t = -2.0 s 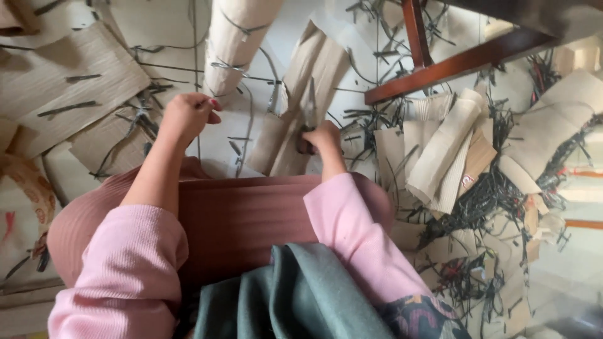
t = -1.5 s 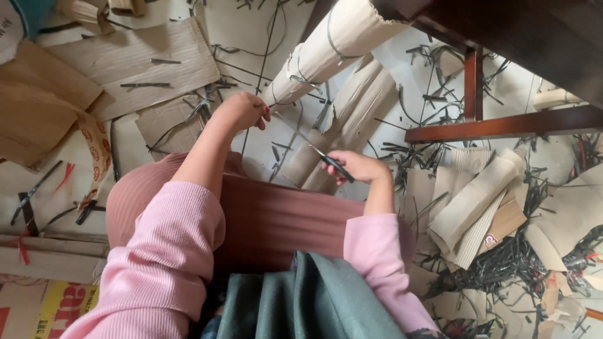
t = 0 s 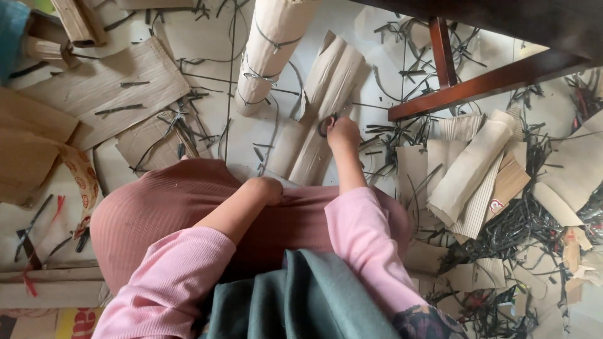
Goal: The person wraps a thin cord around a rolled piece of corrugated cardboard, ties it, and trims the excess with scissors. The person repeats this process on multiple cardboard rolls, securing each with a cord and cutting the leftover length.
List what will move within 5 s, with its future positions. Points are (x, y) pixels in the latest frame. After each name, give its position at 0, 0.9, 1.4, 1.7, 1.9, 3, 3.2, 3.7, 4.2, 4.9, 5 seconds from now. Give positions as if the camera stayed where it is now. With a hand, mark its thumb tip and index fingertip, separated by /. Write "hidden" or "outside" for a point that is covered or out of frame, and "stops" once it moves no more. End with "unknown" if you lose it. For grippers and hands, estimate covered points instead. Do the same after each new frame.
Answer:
scissors with black and orange handles: (334, 119) (333, 152) stops
dark red wooden table: (490, 33) (490, 33) (490, 33) (490, 33) (490, 33) outside outside (457, 15) (404, 9) (400, 41) (403, 39)
corrugated cardboard sheet: (318, 111) (318, 111) (318, 111) (318, 111) (318, 111) (318, 111) (318, 111) (318, 111) (301, 123) (255, 125) (235, 92)
cardboard roll tied with cords: (269, 49) (269, 49) (269, 49) (269, 49) (269, 49) (241, 33) (227, 7) outside outside stops
short thin cord: hidden (306, 109) (329, 132) (331, 146) (326, 158) (429, 100) (424, 98) (368, 122) (318, 130) (322, 121) (323, 120)
left hand: (284, 201)/(277, 195) (285, 157)/(278, 143) (277, 169)/(275, 156) (263, 175)/(263, 160) (265, 206)/(264, 195) (261, 62)/(218, 17) (238, 34)/outside (196, 24)/outside (288, 148)/(271, 130) (230, 154)/(227, 144) (207, 141)/(200, 128)
right hand: (332, 125)/(335, 128) (326, 85)/(325, 87) (332, 137)/(332, 133) (323, 150)/(327, 148) (320, 165)/(321, 165) (440, 92)/(458, 85) (433, 92)/(453, 83) (374, 104)/(396, 133) (327, 103)/(332, 115) (330, 100)/(337, 99) (331, 101)/(338, 99)

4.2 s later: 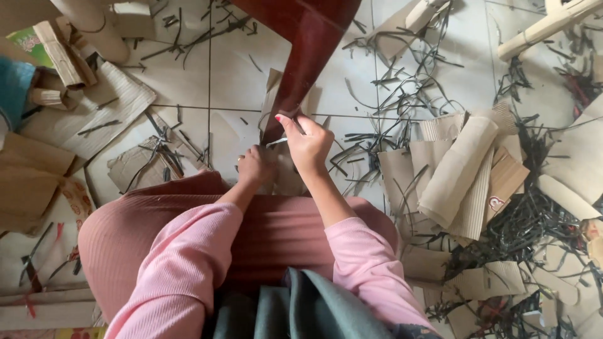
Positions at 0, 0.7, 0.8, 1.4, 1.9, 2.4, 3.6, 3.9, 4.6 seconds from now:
dark red wooden table: (301, 24) (306, 52) (307, 50) (317, 47) stops
corrugated cardboard sheet: (283, 141) (229, 145) (203, 116) (207, 93) (248, 110) (226, 101) (299, 93) (307, 86) (296, 99)
short thin cord: (278, 141) (282, 133) (283, 132) (271, 180) hidden hidden hidden hidden hidden
left hand: (275, 166)/(257, 151) (211, 174)/(210, 165) (187, 164)/(182, 153) (191, 149)/(186, 138) (223, 143)/(214, 133) (199, 121)/(197, 121) (271, 105)/(263, 104) (278, 125)/(286, 93) (194, 149)/(203, 140)
right hand: (282, 116)/(289, 126) (285, 112)/(292, 111) (286, 113)/(294, 112) (248, 163)/(260, 136) (270, 157)/(275, 155) (258, 202)/(268, 190) (305, 117)/(316, 113) (288, 136)/(301, 112) (280, 133)/(315, 105)

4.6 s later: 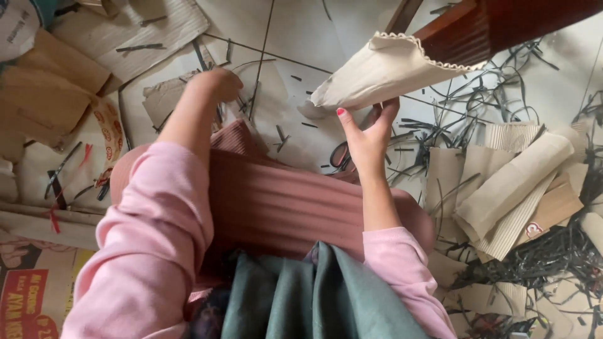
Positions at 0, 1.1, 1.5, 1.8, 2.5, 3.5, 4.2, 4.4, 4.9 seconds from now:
corrugated cardboard sheet: (386, 75) (372, 80) (372, 80) (372, 80) (372, 80) (372, 80) (372, 80) (418, 118) (393, 160)
thin black cord: hidden hidden hidden hidden hidden (407, 114) (457, 98) (473, 99) (452, 59)
left hand: (231, 93)/(241, 84) (197, 98)/(193, 97) (225, 91)/(210, 78) (221, 40)/(212, 27) (250, 94)/(250, 78) (287, 215)/(290, 225) (354, 103)/(334, 52) (352, 132)/(353, 125) (351, 132)/(352, 129)
right hand: (342, 106)/(393, 82) (318, 167)/(325, 142) (323, 166)/(328, 144) (321, 165)/(327, 143) (312, 166)/(320, 149) (401, 114)/(402, 120) (458, 106)/(461, 107) (482, 104)/(480, 103) (459, 60)/(456, 56)

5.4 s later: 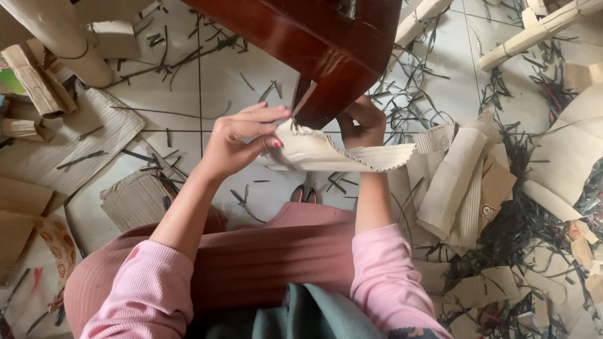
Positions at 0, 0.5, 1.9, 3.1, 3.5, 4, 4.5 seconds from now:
corrugated cardboard sheet: (325, 153) (308, 125) (297, 120) (311, 112) stops
thin black cord: hidden hidden (281, 117) (313, 137) (308, 138) (317, 140) (307, 133)
left hand: (285, 144)/(282, 135) (267, 123)/(262, 115) (266, 117)/(268, 119) (309, 132)/(297, 133) (306, 134)/(304, 120) (313, 145)/(313, 139) (303, 148)/(304, 125)
right hand: (329, 97)/(317, 106) (360, 131)/(361, 130) (326, 133)/(300, 125) (319, 138)/(321, 145) (306, 145)/(309, 153) (319, 136)/(316, 148) (311, 130)/(309, 134)

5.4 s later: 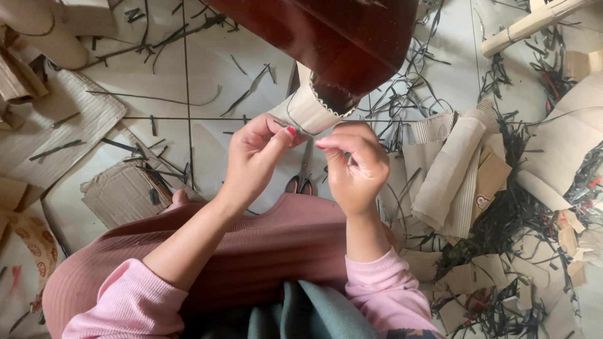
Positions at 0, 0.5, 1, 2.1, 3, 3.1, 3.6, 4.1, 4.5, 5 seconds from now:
thin black cord: (301, 130) (313, 125) (316, 131) (318, 128) (314, 131) (315, 130) (308, 129) (313, 133) (309, 135) (308, 127)
left hand: (293, 129)/(297, 139) (293, 128)/(293, 134) (299, 132)/(304, 136) (318, 123)/(305, 115) (310, 128)/(301, 113) (311, 130)/(301, 116) (306, 134)/(290, 145) (312, 140)/(313, 140) (307, 138)/(302, 138) (289, 127)/(287, 131)
right hand: (322, 134)/(318, 143) (329, 123)/(334, 128) (327, 136)/(329, 145) (321, 134)/(324, 139) (322, 127)/(329, 128) (322, 126)/(324, 127) (320, 132)/(317, 132) (318, 134)/(316, 137) (308, 140)/(312, 137) (335, 121)/(331, 130)

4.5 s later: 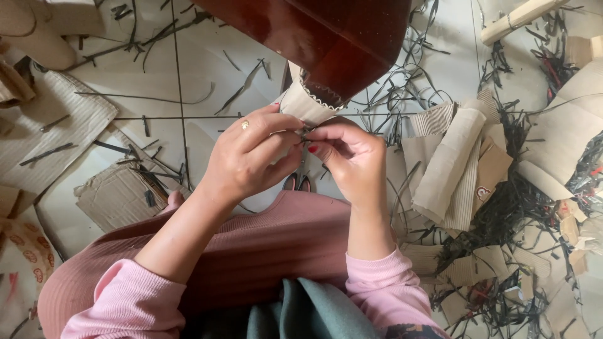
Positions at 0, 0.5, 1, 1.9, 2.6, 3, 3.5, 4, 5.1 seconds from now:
scissors with black and orange handles: (300, 176) (300, 176) (300, 176) (312, 150) (338, 177) (330, 174) (343, 183) (361, 197) (325, 179)
thin black cord: (304, 135) (303, 126) (298, 122) (297, 119) (295, 126) stops
left hand: (302, 139)/(296, 140) (282, 128)/(280, 133) (279, 149)/(272, 139) (298, 186)/(300, 185) (291, 138)/(292, 139) (284, 141)/(285, 145) (285, 149)/(278, 155) (296, 135)/(302, 138) (277, 147)/(285, 153)
right hand: (303, 141)/(308, 137) (330, 120)/(326, 129) (314, 137)/(323, 130) (307, 165)/(307, 167) (368, 220)/(342, 188) (352, 214)/(330, 188) (367, 218)/(345, 194) (387, 231)/(362, 206) (339, 210)/(328, 195)

